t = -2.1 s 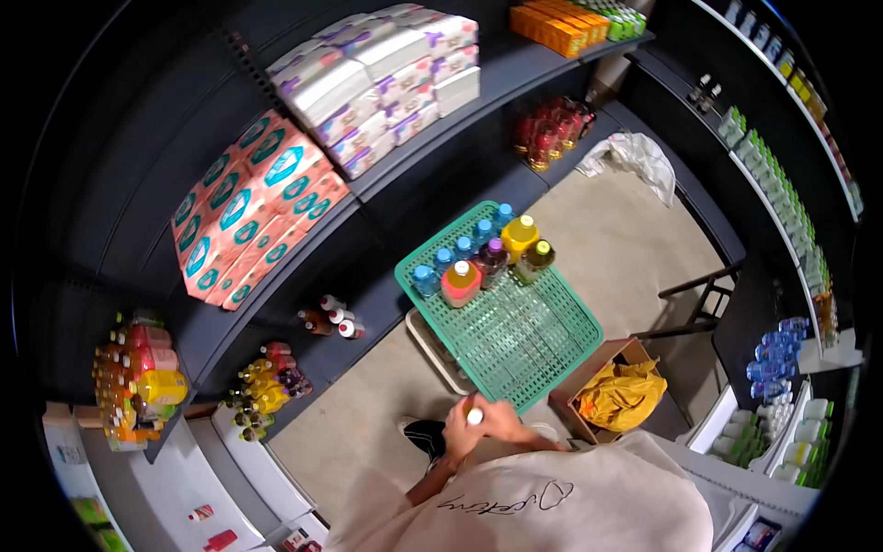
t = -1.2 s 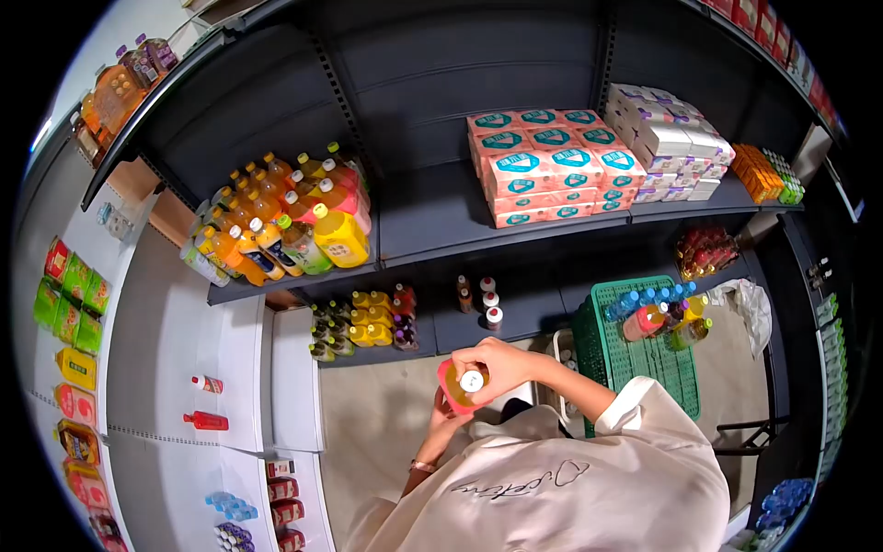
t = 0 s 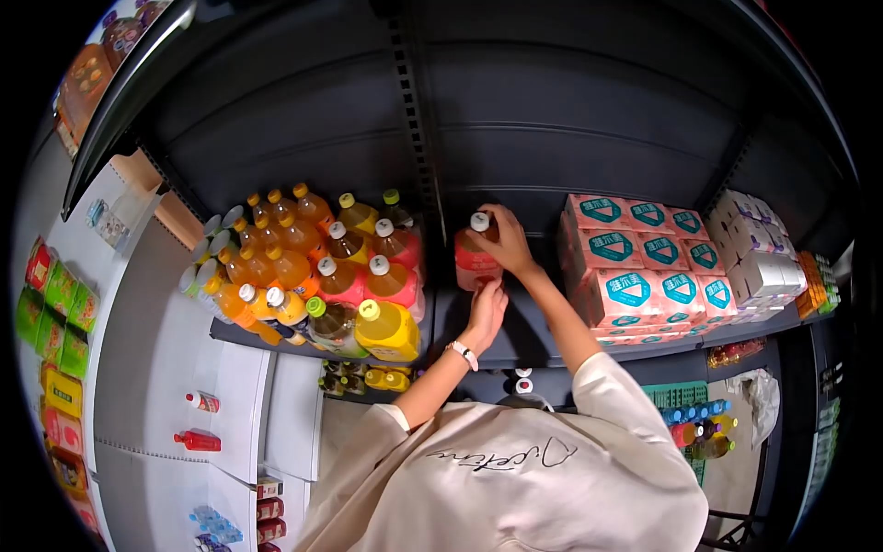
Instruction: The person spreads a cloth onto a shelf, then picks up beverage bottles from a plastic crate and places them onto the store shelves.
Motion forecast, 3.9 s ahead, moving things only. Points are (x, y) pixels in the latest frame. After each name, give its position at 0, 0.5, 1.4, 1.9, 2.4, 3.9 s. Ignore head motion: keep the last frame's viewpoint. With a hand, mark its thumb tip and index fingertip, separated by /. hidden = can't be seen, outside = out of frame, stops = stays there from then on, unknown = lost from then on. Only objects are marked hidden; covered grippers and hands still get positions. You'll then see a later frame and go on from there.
pink-label tea bottle with white cap: (477, 254) (472, 225) stops
pink-label tea bottle with white cap: (683, 435) (683, 435) (683, 435) (683, 435) (683, 435) outside
left hand: (495, 282)/(494, 277) (497, 249)/(493, 248) (429, 531)/(432, 530) (466, 499)/(463, 501) (670, 460)/(671, 449) outside
right hand: (474, 233)/(485, 215) (541, 313)/(543, 306) (581, 364)/(586, 357) (594, 482)/(594, 477) (676, 520)/(675, 518) outside/(521, 549)

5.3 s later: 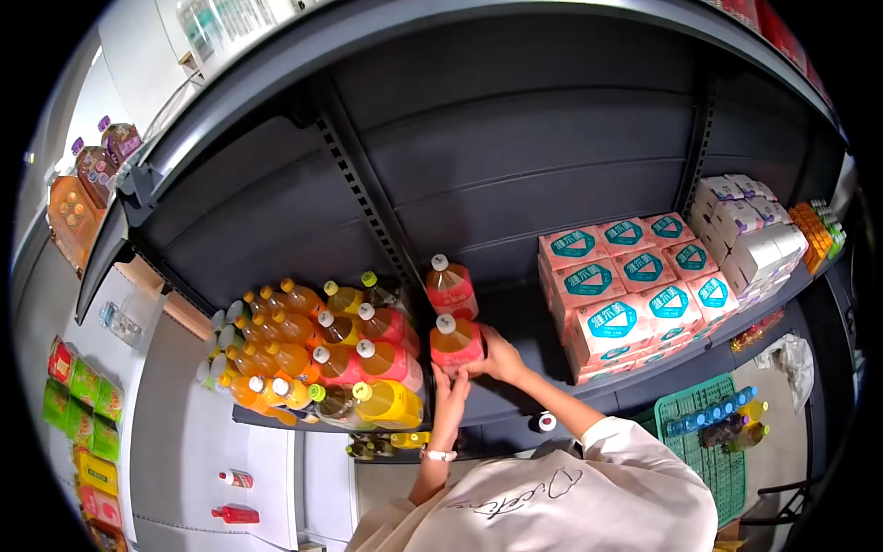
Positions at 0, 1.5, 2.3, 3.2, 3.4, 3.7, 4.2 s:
pink-label tea bottle with white cap: (455, 345) (455, 313) stops
dark tea bottle with purple cap: (720, 432) (720, 432) (720, 432) (726, 444) (708, 487) outside outside
left hand: (462, 371)/(438, 356) (512, 550)/(524, 535) outside (741, 450)/(745, 442) (727, 495)/(732, 488) outside outside
right hand: (463, 368)/(475, 323) (514, 547)/(520, 523) outside/(644, 548) (740, 460)/(752, 437) (723, 493)/(731, 468) outside outside

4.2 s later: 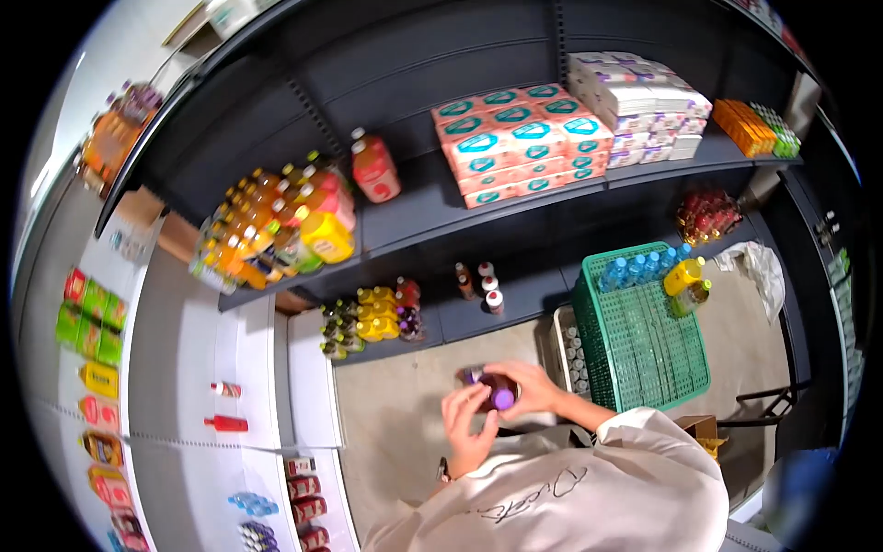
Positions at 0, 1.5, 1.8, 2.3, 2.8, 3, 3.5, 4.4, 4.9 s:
dark tea bottle with purple cap: (495, 392) (378, 195) stops
green tea bottle with lime cap: (690, 298) (690, 298) (690, 298) (690, 298) (690, 298) (690, 298) (690, 298) (695, 302) (623, 420)
left hand: (500, 414)/(487, 394) (385, 205)/(366, 184) (384, 199)/(366, 179) (404, 262)/(382, 248) (474, 400)/(469, 387) (486, 432)/(484, 416) (555, 412)/(545, 392) (712, 302)/(713, 290) (662, 401)/(652, 393)
right hand: (502, 413)/(490, 369) (386, 210)/(396, 178) (386, 206)/(396, 175) (409, 237)/(406, 214) (485, 409)/(487, 400) (492, 424)/(496, 413) (551, 414)/(553, 400) (700, 325)/(710, 312) (632, 421)/(632, 393)

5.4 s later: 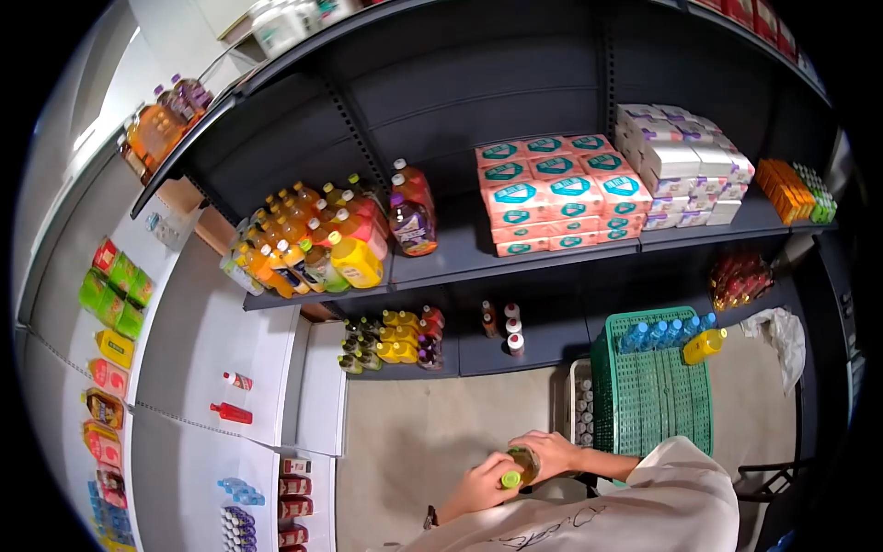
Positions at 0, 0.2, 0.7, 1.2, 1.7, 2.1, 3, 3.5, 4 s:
green tea bottle with lime cap: (517, 466) (474, 452) (421, 390) (395, 273) (406, 251) stops
left hand: (521, 486)/(520, 467) (471, 469)/(455, 438) (410, 418)/(381, 385) (384, 289)/(366, 264) (405, 266)/(387, 242) (412, 271)/(405, 259) (419, 385)/(420, 362) (446, 459)/(459, 440) (632, 410)/(639, 399)
right hand: (523, 481)/(512, 444) (474, 470)/(476, 427) (422, 398)/(420, 359) (399, 289)/(405, 252) (408, 272)/(435, 229) (410, 275)/(430, 232) (454, 373)/(469, 354) (474, 441)/(489, 426) (591, 438)/(603, 432)

